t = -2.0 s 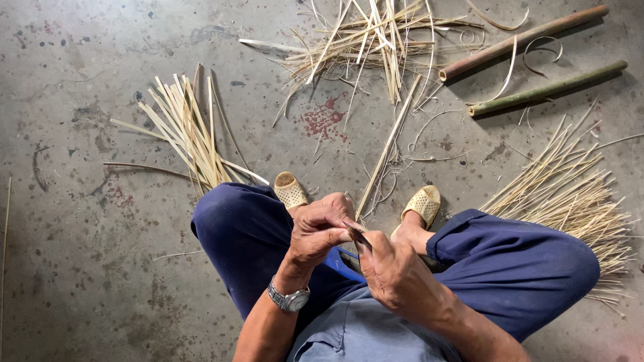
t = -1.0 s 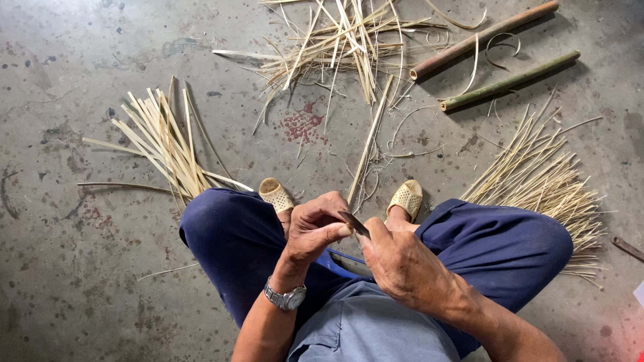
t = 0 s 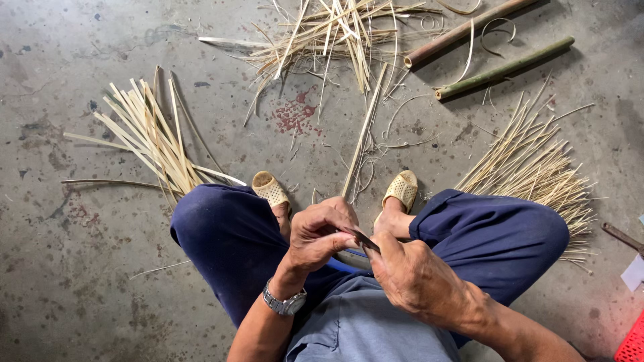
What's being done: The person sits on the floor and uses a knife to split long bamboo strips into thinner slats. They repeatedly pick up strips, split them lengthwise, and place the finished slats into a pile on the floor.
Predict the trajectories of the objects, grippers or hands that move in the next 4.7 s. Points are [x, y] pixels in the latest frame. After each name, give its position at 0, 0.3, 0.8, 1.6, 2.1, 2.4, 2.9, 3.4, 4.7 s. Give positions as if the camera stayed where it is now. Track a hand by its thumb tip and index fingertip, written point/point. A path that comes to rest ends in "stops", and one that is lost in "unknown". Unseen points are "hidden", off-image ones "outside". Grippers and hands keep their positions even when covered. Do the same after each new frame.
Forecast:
knife with wooden handle: [369, 244] [366, 241] [377, 238] [437, 295] [433, 289] [420, 286] [393, 263] [366, 262] [364, 258]
green-backed bamboo strip: [357, 241] [355, 241] [366, 251] [397, 259] [390, 214] [377, 221] [349, 238] [347, 251] [349, 257]
left hand: [355, 241]/[352, 234] [358, 241]/[344, 237] [371, 254]/[352, 246] [397, 258]/[387, 225] [388, 208]/[380, 176] [377, 214]/[369, 181] [351, 241]/[340, 206] [347, 261]/[356, 238] [348, 262]/[349, 253]
right hand: [375, 262]/[376, 251] [377, 258]/[379, 240] [385, 277]/[387, 259] [408, 279]/[398, 264] [416, 249]/[398, 237] [392, 261]/[382, 228] [388, 280]/[389, 265] [364, 282]/[357, 249] [363, 277]/[361, 260]

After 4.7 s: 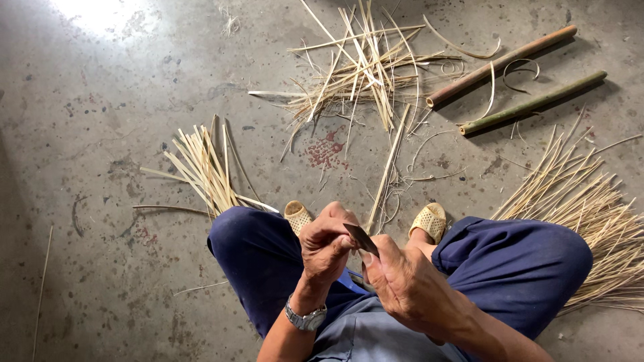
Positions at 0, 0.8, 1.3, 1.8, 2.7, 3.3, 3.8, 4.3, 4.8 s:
knife with wooden handle: [367, 245] [366, 254] [369, 228] [392, 231] [386, 240] [383, 236] stops
green-backed bamboo strip: [351, 240] [352, 249] [356, 231] [356, 199] [279, 232] [267, 240] [266, 242] [267, 241] [277, 232]
left hand: [350, 244]/[352, 237] [354, 251]/[348, 246] [358, 230]/[352, 229] [357, 203]/[342, 203] [371, 178]/[336, 145] [362, 168]/[337, 160] [360, 169]/[337, 164] [354, 171]/[335, 165] [346, 167]/[336, 167]
right hand: [366, 264]/[365, 246] [366, 267]/[364, 251] [374, 250]/[377, 242] [373, 218]/[361, 200] [364, 199]/[349, 190] [362, 190]/[355, 185] [361, 192]/[359, 191] [363, 191]/[357, 189] [363, 186]/[359, 184]

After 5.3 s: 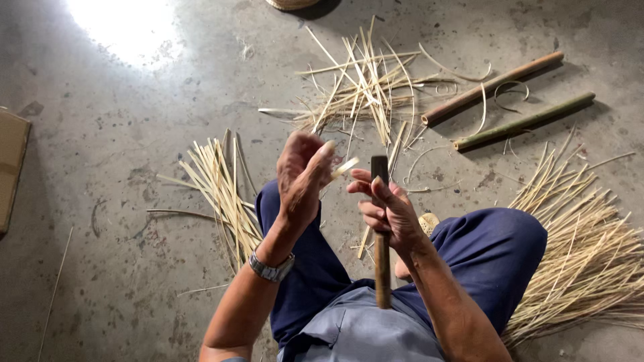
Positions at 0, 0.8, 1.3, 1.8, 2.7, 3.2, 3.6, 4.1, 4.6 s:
knife with wooden handle: [381, 231] [363, 189] [385, 179] [370, 173] [373, 177] [370, 180] [370, 176] [376, 190] [337, 193]
green-backed bamboo strip: [322, 183] [346, 155] [329, 177] [364, 117] [376, 96] [379, 111] [368, 99] [347, 157] [324, 104]
left hand: [327, 149]/[323, 152] [334, 109]/[331, 92] [212, 102]/[230, 85] [360, 77]/[363, 64] [360, 104]/[363, 80] [284, 93]/[297, 68] [347, 124]/[351, 106] [203, 140]/[222, 123] [287, 177]/[295, 160]
right hand: [379, 179]/[354, 174] [344, 152]/[337, 156] [383, 120]/[370, 130] [348, 126]/[351, 151] [349, 138]/[352, 152] [347, 139]/[345, 151] [342, 138]/[348, 156] [366, 138]/[360, 149] [309, 155]/[308, 171]

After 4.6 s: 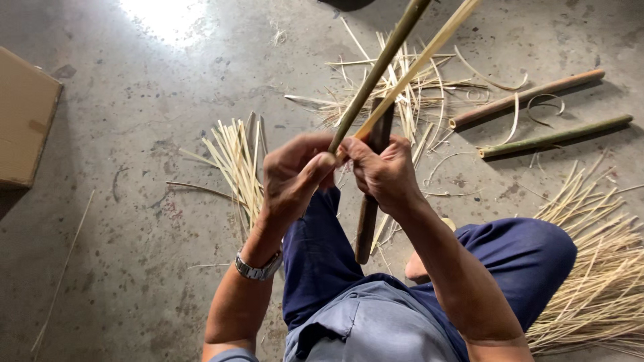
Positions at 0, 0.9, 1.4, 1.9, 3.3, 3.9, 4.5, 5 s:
knife with wooden handle: [372, 183] [361, 198] [389, 205] [391, 209] [387, 177] [479, 259] [439, 275] [500, 218]
green-backed bamboo strip: [377, 90] [357, 127] [307, 211] [393, 177] [252, 153] [246, 193] [233, 199] [233, 199]
left hand: [329, 159]/[337, 143] [310, 173]/[317, 161] [234, 198]/[251, 186] [292, 195]/[309, 182] [256, 200]/[256, 196] [260, 229]/[254, 230] [286, 139]/[280, 126] [356, 195]/[353, 192]
right hand: [350, 140]/[346, 157] [334, 163]/[332, 177] [379, 165]/[374, 177] [384, 167]/[379, 178] [357, 141]/[355, 149] [466, 239]/[446, 240] [423, 255]/[422, 269] [491, 196]/[483, 191]

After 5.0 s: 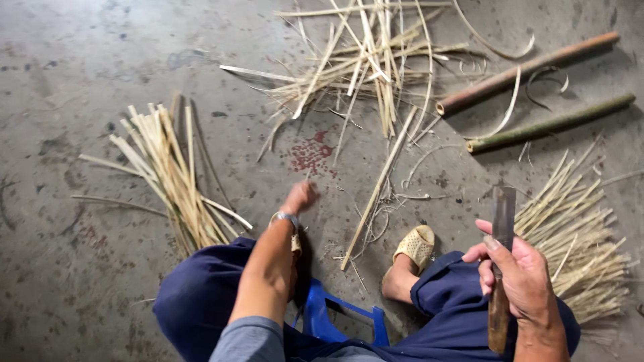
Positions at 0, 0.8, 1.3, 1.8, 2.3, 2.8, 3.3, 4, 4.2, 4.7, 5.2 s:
knife with wooden handle: [500, 269] [497, 279] [473, 285] [478, 271] [397, 319] [415, 290] [457, 334] [458, 361] outside outside outside
pale bamboo strip: [379, 188] [379, 186] [382, 198] [491, 209] [399, 272] [350, 349] [386, 328] [401, 333] [385, 346] outside outside
left hand: [325, 190]/[320, 184] [349, 247]/[346, 239] [363, 247]/[364, 251] [372, 281]/[374, 277] outside/[365, 336] [347, 358]/[361, 343] [374, 337]/[384, 335] [392, 347]/[395, 342] [375, 351]/[382, 343] outside/[351, 361] outside
right hand: [492, 244]/[480, 226] [483, 267]/[473, 243] [457, 252]/[479, 206] [472, 237]/[458, 216] [364, 269]/[364, 251] [397, 262]/[398, 242] [456, 316]/[441, 289] [458, 346]/[448, 314] [444, 344]/[431, 322] outside outside

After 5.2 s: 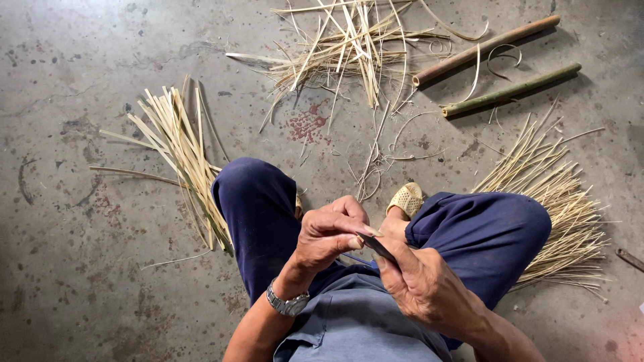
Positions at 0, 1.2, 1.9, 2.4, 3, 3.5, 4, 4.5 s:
knife with wooden handle: [387, 253] [373, 255] [378, 264] [387, 279] [386, 271] [388, 260] [409, 247] [428, 265]
pale bamboo strip: [360, 237] [358, 244] [360, 255] [351, 238] [346, 235] [346, 235] [386, 236] [384, 217]
left hand: [361, 247]/[368, 231] [359, 250]/[362, 235] [367, 263]/[368, 247] [374, 281]/[374, 260] [377, 277]/[379, 258] [378, 265]/[373, 252] [391, 247]/[391, 189] [405, 231]/[397, 165]
right hand: [379, 265]/[372, 232] [369, 266]/[366, 243] [375, 277]/[374, 254] [383, 285]/[385, 273] [393, 291]/[394, 275] [394, 279]/[405, 274] [402, 267]/[404, 220] [395, 241]/[395, 216]

